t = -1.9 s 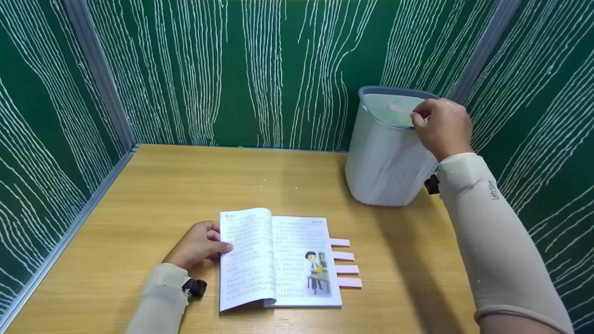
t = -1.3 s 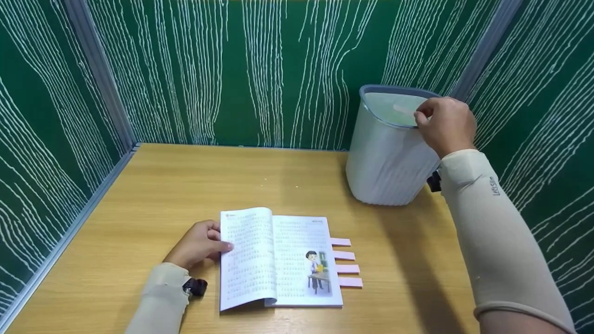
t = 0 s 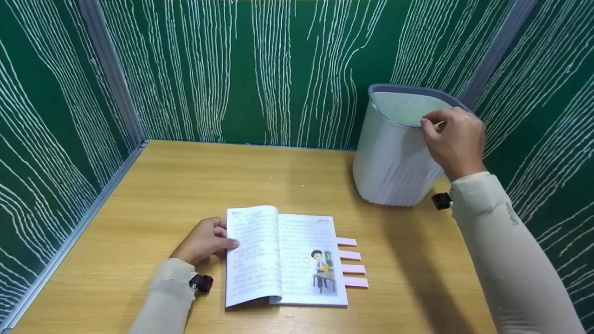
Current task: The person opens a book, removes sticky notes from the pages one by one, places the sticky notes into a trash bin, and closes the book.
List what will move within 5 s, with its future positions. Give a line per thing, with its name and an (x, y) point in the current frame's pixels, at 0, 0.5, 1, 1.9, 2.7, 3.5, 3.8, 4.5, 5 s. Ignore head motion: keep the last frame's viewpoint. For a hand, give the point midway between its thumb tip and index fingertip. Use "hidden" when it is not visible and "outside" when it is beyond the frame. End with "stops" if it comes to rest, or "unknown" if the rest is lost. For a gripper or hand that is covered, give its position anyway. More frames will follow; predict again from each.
right hand: (434, 117) (414, 141) (381, 189) (353, 237) (349, 234) (302, 257) (287, 265) (284, 274) (317, 267)

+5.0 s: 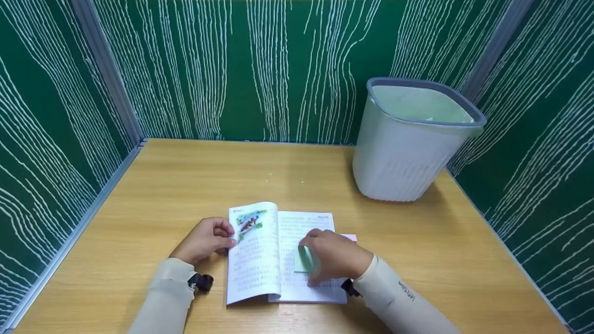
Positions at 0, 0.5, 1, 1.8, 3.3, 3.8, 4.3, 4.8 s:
green sticky note: (305, 260) (306, 259) (307, 256) (308, 254) (317, 238) (325, 224) (335, 201) (350, 169)
right hand: (316, 264) (317, 260) (316, 256) (316, 255) (335, 230) (345, 215) (358, 194) (374, 165)

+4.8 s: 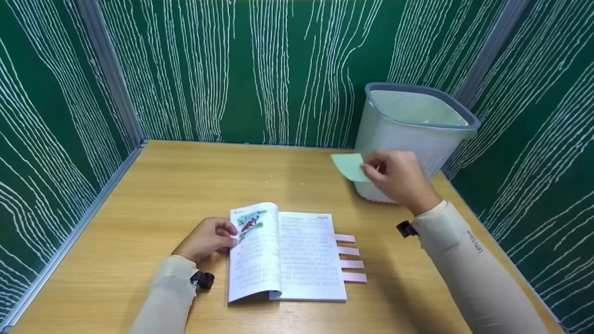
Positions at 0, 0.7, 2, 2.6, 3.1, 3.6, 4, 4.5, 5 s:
green sticky note: (351, 167) (365, 139) (397, 106) (410, 100) (411, 102) (412, 102) hidden hidden hidden
right hand: (373, 165) (388, 137) (423, 103) (435, 95) (438, 97) (439, 98) (434, 100) (408, 129) (377, 168)

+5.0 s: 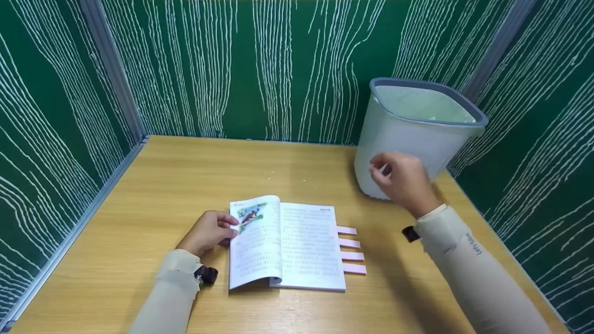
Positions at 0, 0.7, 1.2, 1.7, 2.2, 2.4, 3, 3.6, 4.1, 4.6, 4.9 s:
pink sticky tab: (345, 230) (345, 230) (342, 230) (342, 229) (340, 224) (341, 221) (350, 205) (359, 186) (367, 171) (380, 151) (388, 138)
right hand: (382, 166) (355, 218) (352, 227) (355, 228) (355, 221) (356, 218) (366, 204) (376, 186) (386, 172) (400, 151) (407, 140)

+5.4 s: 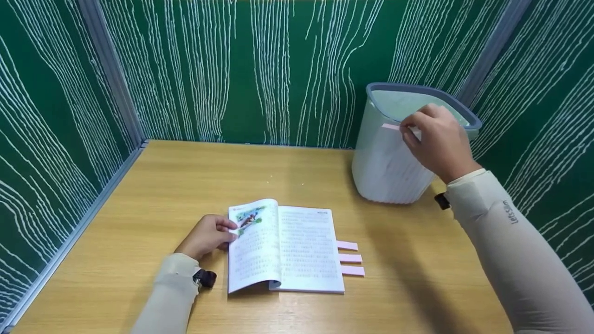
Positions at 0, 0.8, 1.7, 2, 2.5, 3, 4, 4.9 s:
pink sticky tab: (394, 127) (405, 112) (410, 110) hidden hidden hidden hidden hidden
right hand: (412, 127) (424, 113) (428, 108) (430, 109) (430, 111) (400, 155) (358, 235) (353, 245)

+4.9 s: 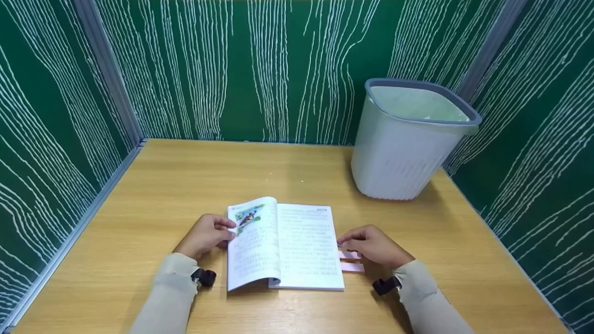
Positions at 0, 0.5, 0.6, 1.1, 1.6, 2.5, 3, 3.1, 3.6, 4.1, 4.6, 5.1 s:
green sticky note: hidden hidden hidden hidden (299, 258) (299, 258) (305, 256) (304, 255) (305, 247) (306, 243) (313, 236) (322, 216)
left hand: (247, 231) (248, 231) (248, 230) (248, 230) (246, 217) (247, 225) stops
right hand: (353, 242) (352, 242) (352, 241) (340, 238) (290, 256) (305, 256) (316, 255) (315, 255) (321, 248) (327, 237) (334, 227) (344, 208)

